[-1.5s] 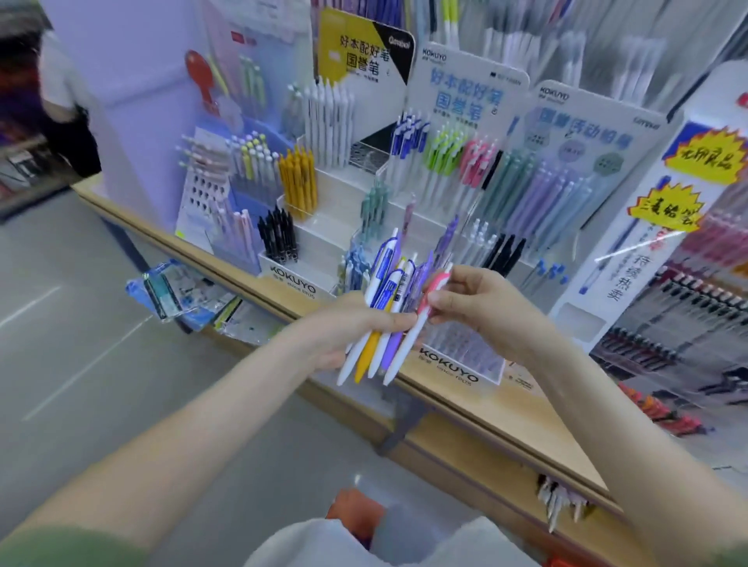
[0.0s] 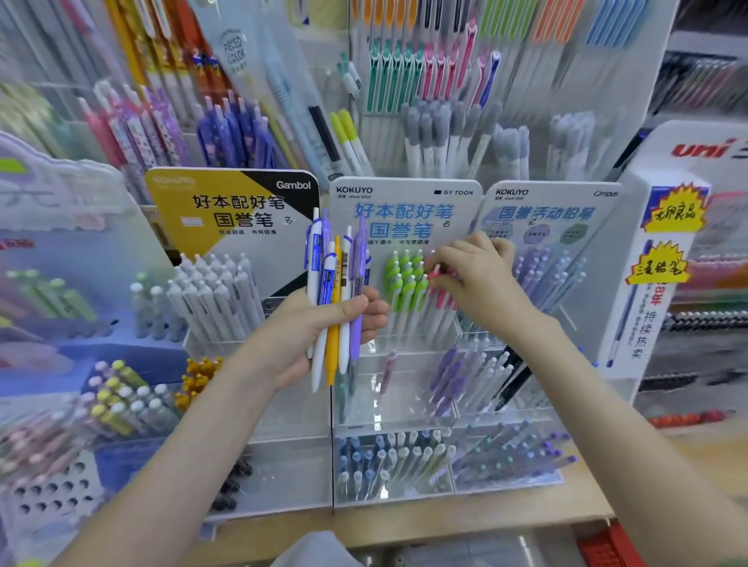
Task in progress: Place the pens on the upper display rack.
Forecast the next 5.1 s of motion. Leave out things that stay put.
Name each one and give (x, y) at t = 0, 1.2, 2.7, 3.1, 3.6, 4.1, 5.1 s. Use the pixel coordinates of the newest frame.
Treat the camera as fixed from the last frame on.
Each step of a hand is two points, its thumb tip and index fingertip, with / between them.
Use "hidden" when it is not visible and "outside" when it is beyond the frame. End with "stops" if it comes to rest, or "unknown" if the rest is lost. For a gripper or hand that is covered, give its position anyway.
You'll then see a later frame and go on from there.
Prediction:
translucent purple pen: (358, 292) (422, 353) (444, 357) (441, 363) (432, 378) hidden hidden
white pen with blue clip: (346, 300) (303, 373) (351, 382) (356, 386) (356, 391) (394, 293) (369, 286)
yellow pen: (334, 313) (287, 390) (336, 393) (341, 399) (341, 405) (318, 353) (300, 324)
white pen with blue clip: (324, 318) (277, 394) (325, 400) (331, 404) (331, 409) (306, 355) (290, 339)
translucent purple pen: (326, 263) (285, 334) (337, 343) (341, 347) (340, 348) (323, 298) (273, 284)
white pen with blue clip: (313, 281) (272, 350) (324, 358) (327, 362) (327, 366) (306, 314) (276, 310)
left hand: (368, 302)/(379, 297) (321, 381)/(332, 374) (367, 395)/(379, 387) (372, 399)/(385, 390) (371, 406)/(384, 396) (349, 354)/(358, 349) (308, 318)/(323, 310)
right hand: (433, 282)/(432, 275) (431, 333)/(427, 332) (448, 336)/(443, 328) (446, 336)/(441, 332) (442, 353)/(439, 340) (395, 281)/(401, 265) (360, 283)/(377, 279)

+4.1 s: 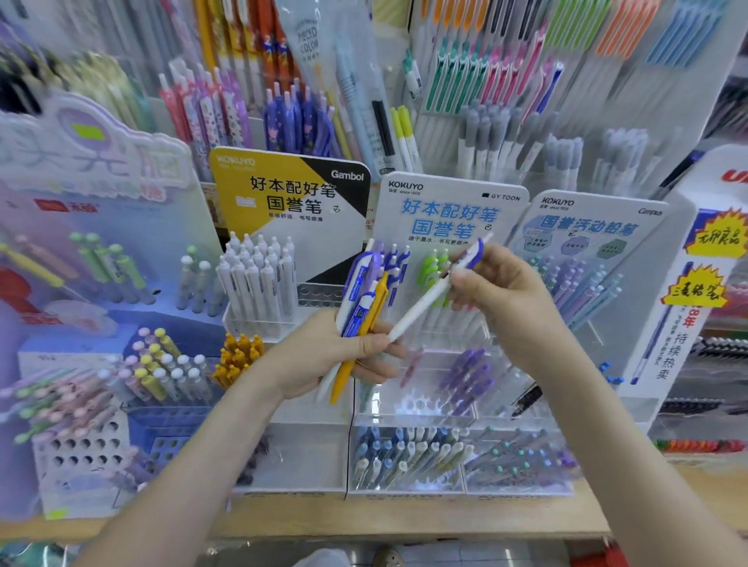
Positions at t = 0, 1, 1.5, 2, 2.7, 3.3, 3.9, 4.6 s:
white pen with blue clip: (438, 289) (404, 281) (391, 288) hidden hidden hidden hidden hidden
yellow pen: (359, 339) (341, 310) (355, 317) (393, 315) (289, 343) (274, 356) hidden hidden
white pen with blue clip: (347, 340) (330, 324) (344, 328) (318, 335) (144, 390) (192, 386) (367, 345) (414, 277)
translucent purple pen: (368, 286) (318, 269) (342, 271) (311, 300) (131, 359) (185, 347) (340, 324) (330, 283)
white pen with blue clip: (351, 300) (320, 295) (330, 305) (294, 335) (112, 395) (166, 389) (313, 359) (313, 318)
left hand: (389, 343)/(397, 340) (350, 305)/(363, 299) (364, 300)/(378, 304) (332, 322)/(351, 323) (153, 366)/(191, 359) (202, 366)/(229, 362) (348, 356)/(370, 351) (348, 302)/(369, 303)
right hand: (443, 277)/(450, 262) (397, 277)/(412, 274) (394, 266)/(393, 243) (410, 284)/(410, 286) (291, 337)/(294, 336) (274, 361)/(280, 355) (387, 317)/(381, 312) (428, 267)/(422, 260)

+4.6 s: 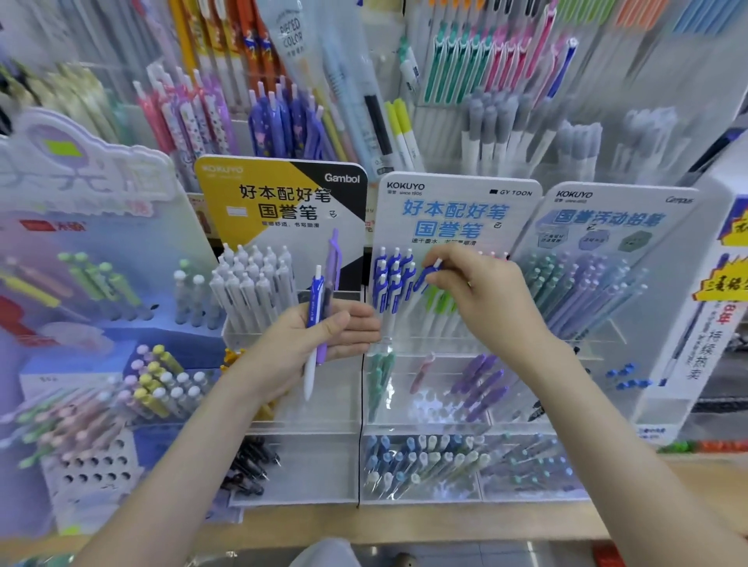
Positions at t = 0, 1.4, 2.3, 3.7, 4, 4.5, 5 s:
translucent purple pen: (328, 295) (463, 369) (476, 395) hidden hidden hidden hidden
white pen with blue clip: (312, 333) (368, 380) (372, 395) (432, 264) (410, 286) (411, 287) hidden
left hand: (348, 315)/(371, 313) (405, 371)/(424, 360) (410, 386)/(433, 379) (393, 297)/(397, 256) (389, 298)/(396, 257) (389, 297)/(397, 255) (436, 338)/(435, 295)
right hand: (433, 273)/(426, 265) (506, 339)/(495, 338) (474, 377)/(486, 380) (446, 230)/(442, 230) (420, 255)/(416, 250) (426, 258)/(420, 252) (480, 348)/(478, 304)

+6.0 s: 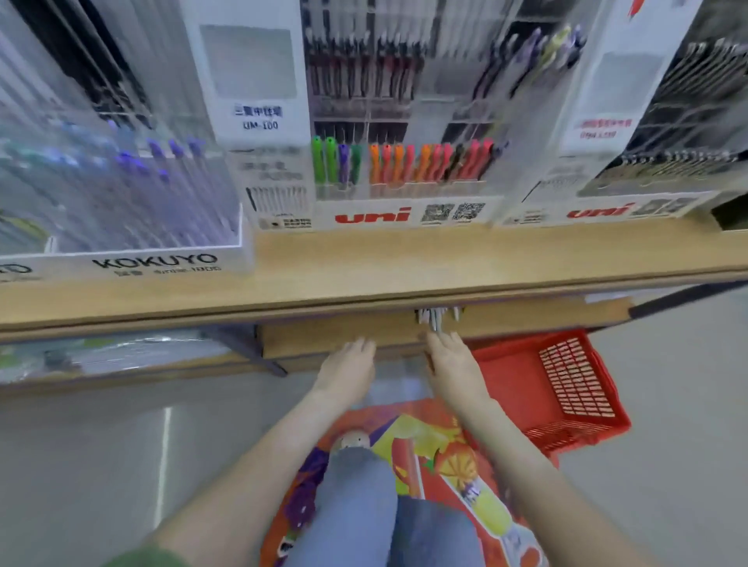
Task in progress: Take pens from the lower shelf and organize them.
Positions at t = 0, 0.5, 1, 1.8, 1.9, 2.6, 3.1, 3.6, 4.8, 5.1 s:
frosted pen with gray clip: hidden hidden (374, 286) (357, 306) (359, 307) (315, 334) (310, 325) (341, 312) (340, 312) (329, 312)
frosted pen with gray clip: hidden hidden hidden (375, 303) (374, 305) (319, 331) (314, 323) (345, 311) (345, 310) (335, 310)
pink pen: hidden hidden hidden (358, 291) (358, 291) (323, 283) (340, 295) (349, 305) (342, 306) (332, 308)
teal pen: hidden hidden hidden (342, 275) (342, 275) (342, 275) (342, 275) (348, 296) (348, 301) (333, 299)
yellow pen: hidden hidden (382, 256) (382, 256) (382, 256) (382, 256) (382, 256) (382, 256) (365, 287) (330, 280)
teal pen: hidden hidden hidden hidden hidden (379, 277) (379, 277) (379, 277) (357, 296) (338, 308)
left hand: (369, 360)/(369, 343) (387, 305)/(381, 277) (373, 289)/(380, 287) (360, 300)/(363, 296) (362, 300)/(367, 296) (329, 322)/(334, 324) (320, 311)/(324, 313) (351, 297)/(353, 300) (352, 299)/(354, 298) (344, 296)/(342, 296)
right hand: (434, 370)/(427, 355) (391, 291)/(399, 269) (393, 308)/(377, 299) (377, 304)/(370, 293) (374, 308)/(369, 295) (324, 276)/(328, 270) (352, 289)/(353, 293) (352, 303)/(354, 308) (363, 301)/(361, 299) (345, 302)/(341, 301)

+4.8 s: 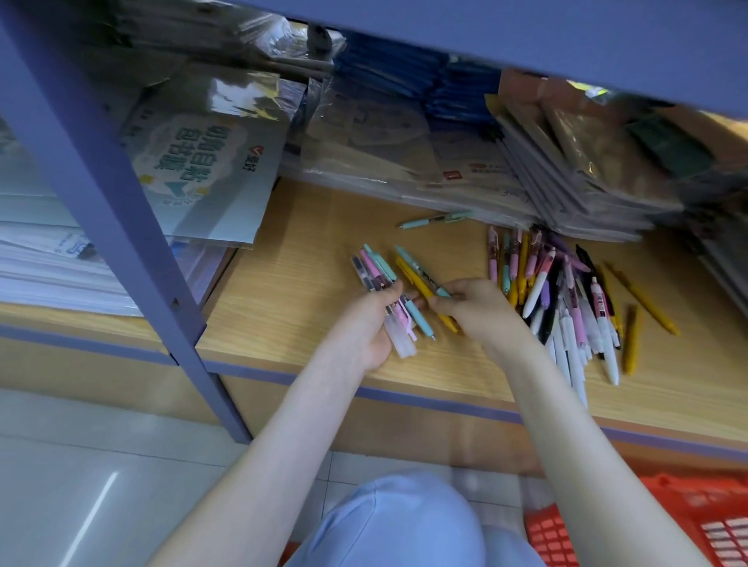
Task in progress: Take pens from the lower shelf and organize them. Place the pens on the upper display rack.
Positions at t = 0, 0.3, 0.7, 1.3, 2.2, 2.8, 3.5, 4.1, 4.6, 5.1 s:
frosted pen with gray clip: (379, 307) (359, 299) (325, 287) (386, 303) (450, 394) hidden hidden hidden hidden hidden
frosted pen with gray clip: (388, 306) (370, 299) (333, 287) (393, 303) hidden hidden hidden hidden hidden hidden
pink pen: (387, 292) (368, 287) (331, 277) (391, 288) (475, 372) hidden hidden hidden hidden hidden
teal pen: (399, 292) (371, 279) (338, 274) (399, 282) (481, 383) hidden hidden hidden hidden hidden
yellow pen: (425, 293) (371, 264) (352, 272) (406, 295) (463, 414) hidden hidden hidden hidden hidden
teal pen: (423, 274) (381, 284) (346, 265) (414, 280) (509, 396) hidden hidden hidden hidden hidden
teal pen: (435, 219) (435, 219) (450, 231) (422, 275) (536, 385) hidden hidden hidden hidden hidden
left hand: (407, 286)/(411, 287) (395, 273)/(391, 272) (367, 267)/(364, 266) (429, 275)/(426, 275) (518, 400)/(523, 393) unknown
right hand: (427, 296)/(423, 295) (393, 285)/(385, 288) (407, 242)/(412, 228) (442, 296)/(434, 277) (497, 349)/(486, 356) unknown

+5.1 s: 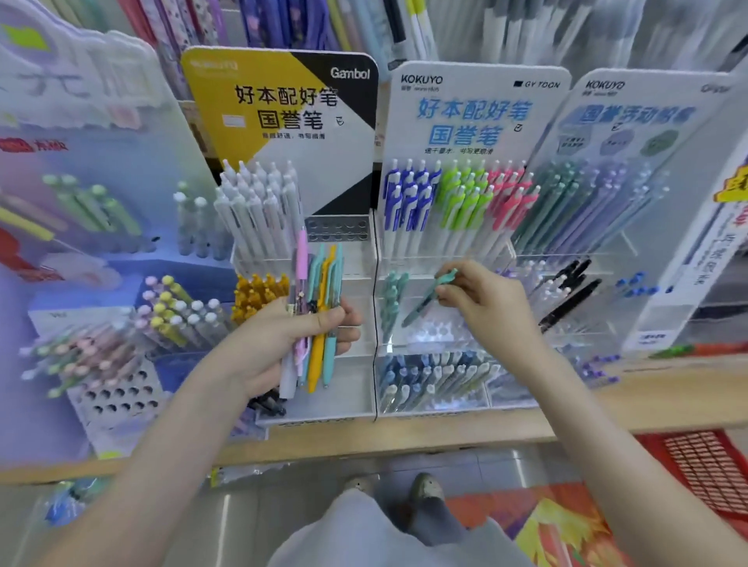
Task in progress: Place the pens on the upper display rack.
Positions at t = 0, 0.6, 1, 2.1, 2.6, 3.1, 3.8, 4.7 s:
frosted pen with gray clip: (289, 345) (323, 352) (341, 355) (328, 366) (360, 354) (317, 342) (150, 397) (281, 360)
pink pen: (300, 298) (335, 323) (352, 326) (336, 327) (373, 323) (324, 303) (152, 352) (297, 321)
teal pen: (311, 310) (342, 336) (362, 335) (346, 340) (385, 328) (338, 320) (172, 358) (358, 285)
yellow pen: (321, 319) (351, 343) (368, 347) (355, 347) (390, 348) (443, 278) (292, 302) hidden
teal pen: (333, 318) (362, 341) (379, 345) (403, 317) hidden hidden hidden hidden
teal pen: (428, 298) (401, 298) hidden hidden hidden hidden hidden hidden
left hand: (343, 317)/(352, 310) (375, 339)/(381, 330) (394, 343)/(395, 335) (376, 335)/(382, 334) (413, 343)/(420, 340) (370, 319)/(378, 312) (208, 350)/(230, 336) (335, 342)/(348, 337)
right hand: (441, 288)/(437, 280) (408, 294)/(409, 286) (410, 290)/(416, 270) (399, 316)/(404, 301) (407, 307)/(401, 287) (481, 241)/(473, 233) (297, 290)/(294, 283) (378, 256)/(379, 253)

